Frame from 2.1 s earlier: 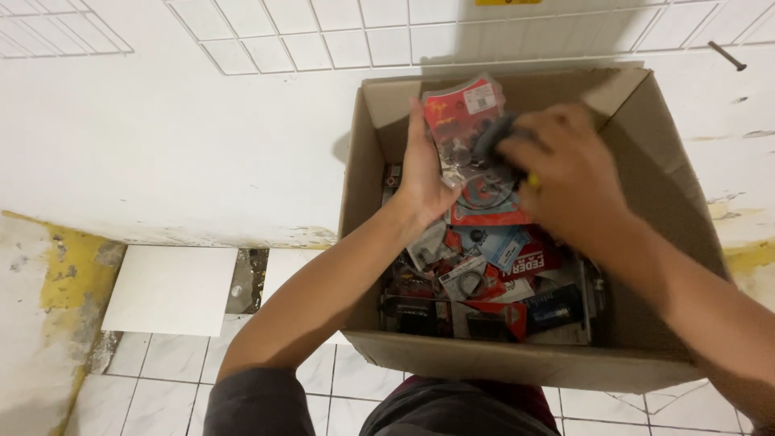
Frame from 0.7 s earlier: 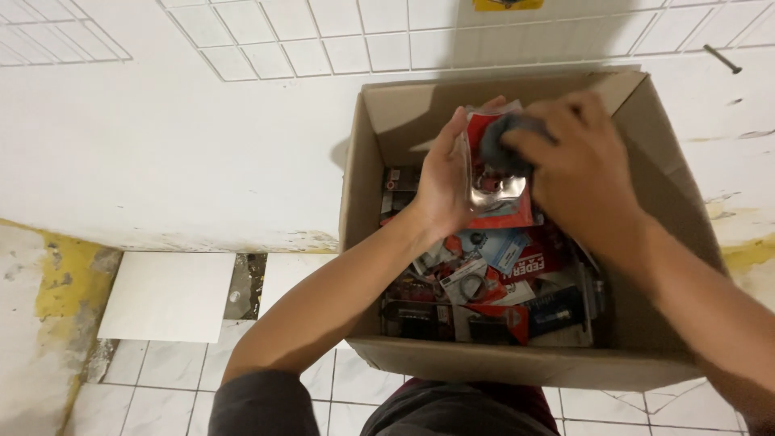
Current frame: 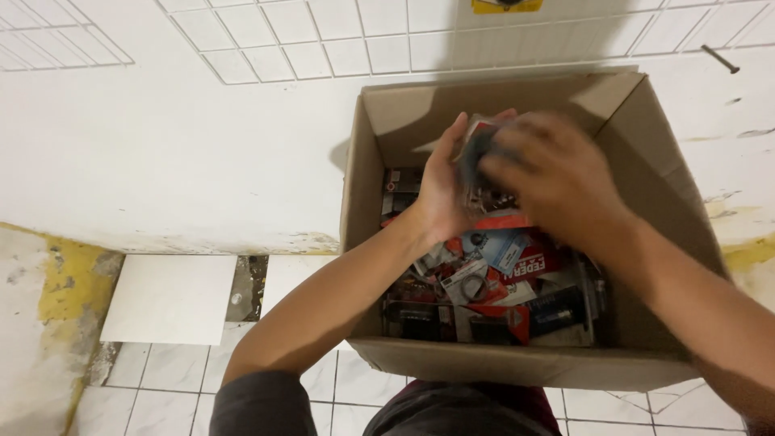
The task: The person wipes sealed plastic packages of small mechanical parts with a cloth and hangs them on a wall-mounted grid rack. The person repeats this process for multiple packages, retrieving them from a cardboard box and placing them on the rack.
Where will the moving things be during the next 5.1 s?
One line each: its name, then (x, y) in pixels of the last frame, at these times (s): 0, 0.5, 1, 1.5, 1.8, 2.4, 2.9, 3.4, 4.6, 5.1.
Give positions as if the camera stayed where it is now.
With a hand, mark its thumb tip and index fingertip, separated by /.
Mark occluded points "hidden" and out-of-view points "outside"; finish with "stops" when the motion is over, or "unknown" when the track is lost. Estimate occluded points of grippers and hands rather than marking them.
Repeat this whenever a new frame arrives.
red and clear plastic parts package: (489, 163) (501, 174) (502, 173) (501, 178) (497, 175) (496, 166) (491, 163) (494, 158) (493, 129) (479, 128)
gray and yellow cloth: (489, 157) (530, 125) (541, 116) (522, 128) (539, 119) (552, 126) (554, 132) (559, 137) (553, 149) (534, 166)
left hand: (462, 118)/(514, 114) (476, 125)/(520, 135) (466, 125)/(522, 136) (472, 122)/(527, 133) (463, 124)/(518, 141) (486, 125)/(495, 159) (485, 108)/(499, 134) (488, 103)/(498, 132) (459, 75)/(491, 99) (454, 80)/(471, 105)
right hand: (507, 168)/(488, 162) (547, 148)/(526, 122) (545, 127)/(538, 111) (528, 149)/(524, 125) (547, 139)/(539, 114) (543, 122)/(553, 94) (534, 114)/(552, 100) (545, 113)/(556, 102) (533, 122)/(555, 114) (515, 136)/(529, 131)

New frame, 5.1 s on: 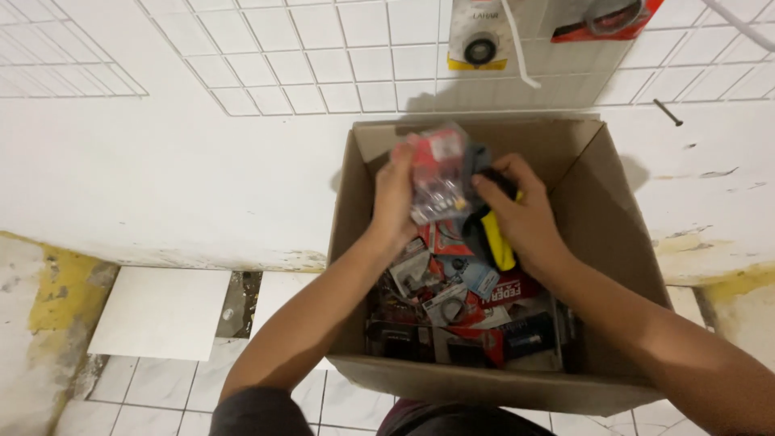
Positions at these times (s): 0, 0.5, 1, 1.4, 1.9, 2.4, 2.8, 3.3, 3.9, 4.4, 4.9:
red and clear plastic parts package: (438, 173) (432, 177) (463, 173) (464, 171) (465, 196) (450, 179) (461, 181) (444, 173) (450, 175) (474, 196) (476, 196)
gray and yellow cloth: (489, 208) (486, 213) (531, 167) (528, 167) (525, 204) (515, 216) (516, 214) (498, 199) (453, 229) (465, 228) (480, 230)
left hand: (414, 132)/(432, 152) (408, 135)/(423, 160) (444, 171)/(438, 148) (444, 185)/(443, 156) (453, 192)/(442, 175) (439, 180)/(424, 167) (455, 193)/(440, 171) (436, 182)/(439, 173) (429, 184)/(446, 186) (428, 179)/(472, 199) (440, 175)/(481, 184)
right hand: (470, 181)/(484, 176) (470, 182)/(479, 187) (532, 142)/(539, 139) (522, 143)/(529, 132) (520, 169)/(531, 171) (513, 186)/(516, 179) (528, 180)/(537, 177) (481, 216)/(491, 196) (467, 253)/(451, 223) (466, 247)/(465, 221) (480, 243)/(480, 223)

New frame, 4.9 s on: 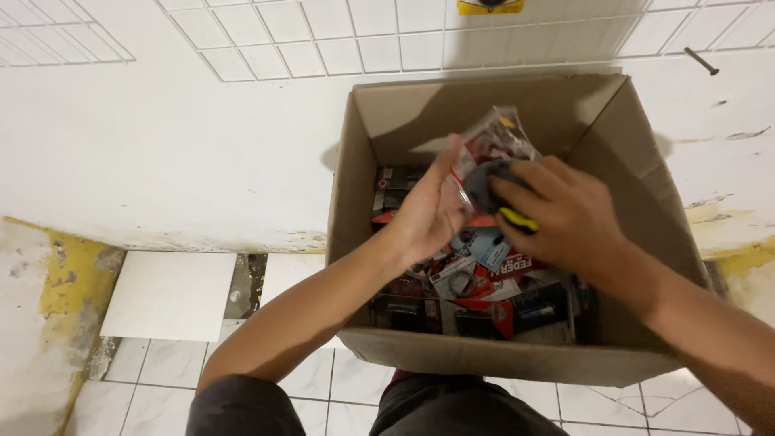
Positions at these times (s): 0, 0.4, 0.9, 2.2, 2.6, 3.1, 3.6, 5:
red and clear plastic parts package: (493, 155) (497, 190) (482, 194) (469, 173) (477, 177) (465, 167) (457, 167) (455, 157)
gray and yellow cloth: (496, 193) (534, 147) (523, 158) (491, 186) (494, 192) (498, 202) (494, 204) (503, 199)
left hand: (454, 132)/(498, 143) (493, 206)/(505, 196) (483, 200)/(500, 185) (428, 122)/(467, 150) (438, 132)/(478, 163) (421, 123)/(450, 148) (411, 130)/(445, 154) (390, 120)/(447, 141)
right hand: (496, 207)/(497, 185) (534, 164)/(523, 135) (526, 177)/(515, 155) (500, 213)/(488, 178) (488, 214)/(482, 189) (488, 218)/(480, 199) (487, 219)/(475, 201) (497, 217)/(495, 195)

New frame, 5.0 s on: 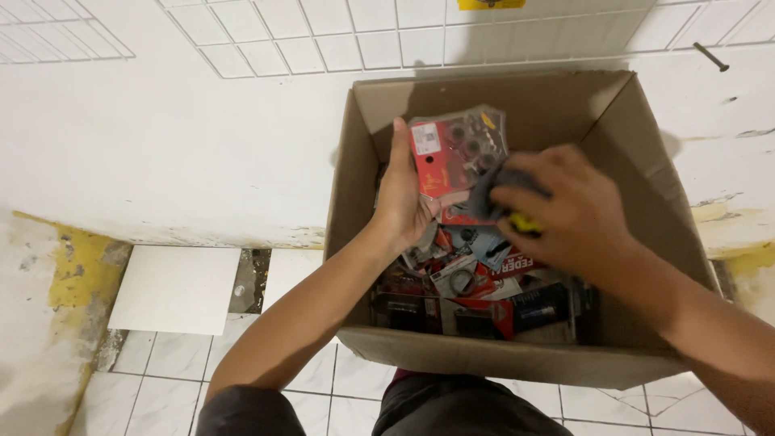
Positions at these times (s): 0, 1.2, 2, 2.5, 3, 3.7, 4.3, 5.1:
red and clear plastic parts package: (458, 153) (471, 162) (474, 178) (465, 165) (472, 189) (460, 159) (485, 181) (472, 205)
gray and yellow cloth: (506, 197) (507, 200) (536, 170) (531, 183) (528, 177) (533, 188) (560, 173) (469, 205)
left hand: (391, 114)/(449, 136) (434, 135)/(478, 146) (469, 174)/(476, 174) (455, 164)/(467, 163) (468, 186)/(481, 181) (450, 156)/(463, 151) (472, 176)/(479, 166) (441, 155)/(481, 179)
right hand: (499, 215)/(497, 193) (507, 215)/(507, 197) (537, 188)/(531, 164) (528, 198)/(526, 170) (526, 184)/(521, 154) (528, 202)/(522, 170) (537, 170)/(526, 135) (484, 218)/(467, 203)

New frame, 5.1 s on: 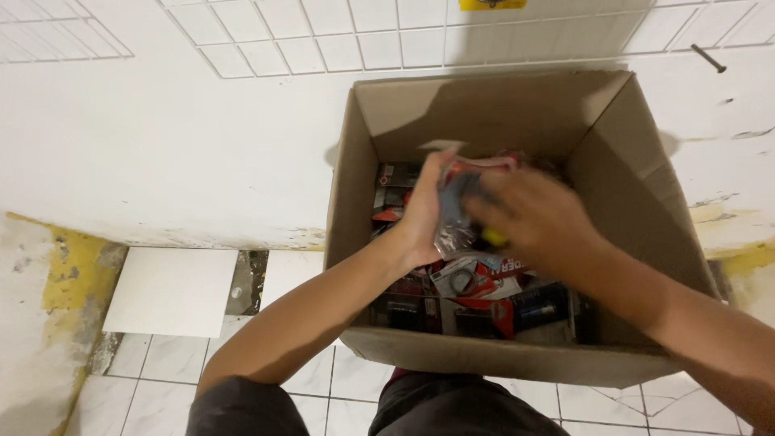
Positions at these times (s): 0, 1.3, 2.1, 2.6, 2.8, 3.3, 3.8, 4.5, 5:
red and clear plastic parts package: (472, 203) (473, 193) (468, 193) (458, 184) (469, 198) (469, 208) (477, 195) (476, 212) (478, 206)
gray and yellow cloth: (470, 203) (467, 232) (494, 199) (483, 228) (508, 168) (494, 186) (471, 220) (496, 172) (483, 193)
left hand: (442, 154)/(481, 178) (454, 121)/(490, 156) (441, 139)/(504, 144) (415, 134)/(452, 155) (448, 133)/(489, 163) (452, 139)/(478, 189) (459, 134)/(494, 176) (466, 145)/(487, 186) (462, 139)/(483, 181)
right hand: (485, 216)/(468, 201) (486, 248)/(470, 236) (521, 224)/(492, 198) (504, 254)/(475, 230) (524, 191)/(506, 164) (505, 210)/(490, 181) (478, 251)/(465, 218) (500, 194)/(493, 156) (494, 210)/(478, 187)

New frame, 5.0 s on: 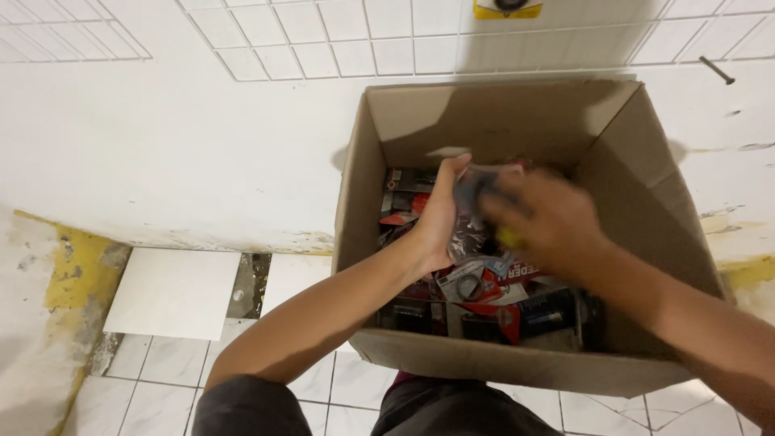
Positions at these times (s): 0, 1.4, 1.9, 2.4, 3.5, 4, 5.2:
red and clear plastic parts package: (482, 213) (467, 195) (472, 209) (481, 209) (471, 211) (504, 177) (489, 188)
gray and yellow cloth: (487, 201) (481, 233) (492, 201) (518, 170) (504, 196) (561, 181) (511, 157)
left hand: (466, 148)/(486, 189) (437, 143)/(468, 170) (449, 153)/(482, 181) (461, 145)/(497, 173) (450, 140)/(482, 170) (472, 155)/(486, 155) (468, 141)/(465, 135)
right hand: (497, 218)/(482, 194) (491, 257)/(471, 235) (510, 221)/(493, 197) (521, 187)/(519, 153) (490, 198)/(502, 175) (539, 165)/(543, 144) (542, 187)/(507, 170)

